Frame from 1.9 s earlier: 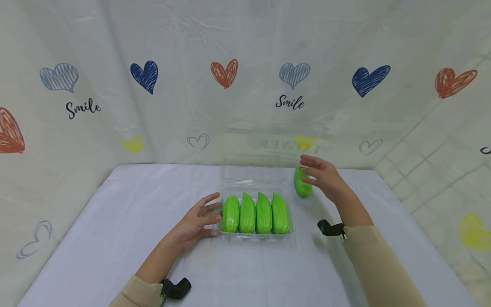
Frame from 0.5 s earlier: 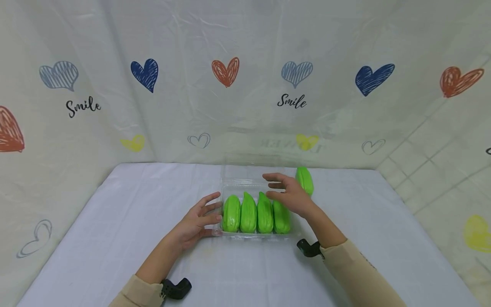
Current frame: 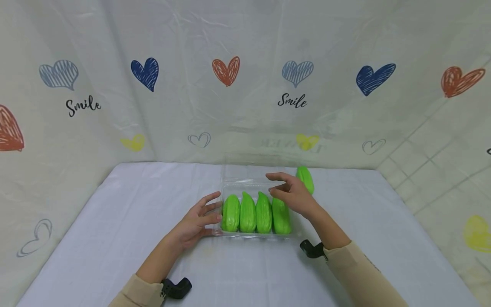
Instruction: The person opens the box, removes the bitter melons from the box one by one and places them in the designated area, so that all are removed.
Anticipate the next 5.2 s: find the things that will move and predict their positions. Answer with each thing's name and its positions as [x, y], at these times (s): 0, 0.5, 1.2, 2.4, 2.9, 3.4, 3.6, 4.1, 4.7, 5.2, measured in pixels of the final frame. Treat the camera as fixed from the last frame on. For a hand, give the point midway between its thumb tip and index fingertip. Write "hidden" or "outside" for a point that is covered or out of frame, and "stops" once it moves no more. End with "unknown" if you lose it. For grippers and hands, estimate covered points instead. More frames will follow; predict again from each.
green bitter melon: [281, 216] [280, 216] [281, 217] [280, 215] [277, 214] [271, 207] [272, 209] [274, 208] [281, 202] [287, 198]
right hand: [274, 184] [276, 188] [275, 191] [277, 203] [278, 205] [275, 195] [273, 198] [276, 204] [283, 198] [289, 193]

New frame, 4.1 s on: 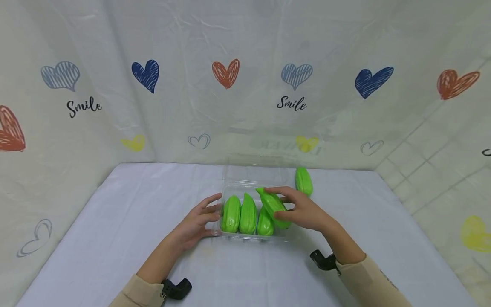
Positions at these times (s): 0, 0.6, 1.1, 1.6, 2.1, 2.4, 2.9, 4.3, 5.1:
green bitter melon: [274, 209] [280, 203] [287, 199] [294, 195] [299, 192] [303, 191] [309, 190] [318, 185] [322, 181]
right hand: [276, 204] [282, 199] [288, 194] [296, 189] [302, 186] [305, 184] [312, 182] [323, 176] [328, 172]

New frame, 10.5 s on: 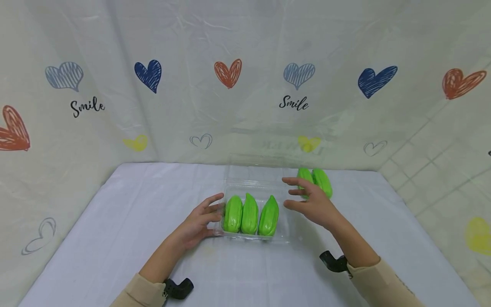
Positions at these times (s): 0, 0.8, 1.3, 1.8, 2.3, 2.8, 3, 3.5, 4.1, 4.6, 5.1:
green bitter melon: [269, 217] [269, 217] [270, 216] [270, 216] [270, 217] [270, 216] [270, 216] [272, 214] [278, 207] [284, 202] [289, 200]
right hand: [290, 192] [274, 201] [271, 204] [268, 206] [268, 211] [269, 212] [269, 214] [271, 210] [278, 203] [285, 199] [290, 194]

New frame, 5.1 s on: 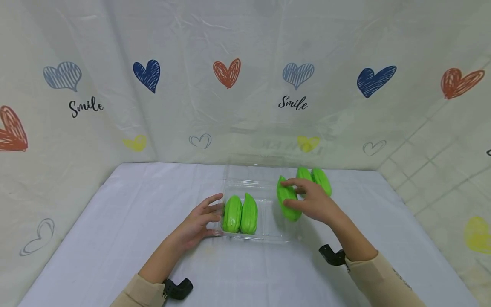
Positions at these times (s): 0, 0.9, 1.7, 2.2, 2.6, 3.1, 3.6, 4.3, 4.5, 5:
green bitter melon: [288, 200] [297, 194] [305, 189] [310, 186] [317, 184] [323, 183] [330, 182] [337, 182] stops
right hand: [289, 194] [298, 188] [307, 183] [313, 179] [319, 177] [326, 175] [334, 173] [342, 173] stops

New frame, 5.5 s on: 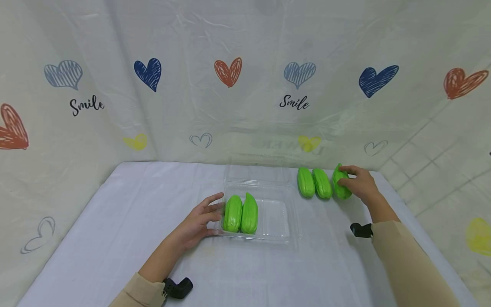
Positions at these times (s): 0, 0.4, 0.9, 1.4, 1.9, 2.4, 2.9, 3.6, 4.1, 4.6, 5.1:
right hand: [347, 175] [348, 177] [345, 176] [346, 169] [326, 167] [302, 176] [290, 182] [276, 189] [266, 194] [258, 200] [251, 205]

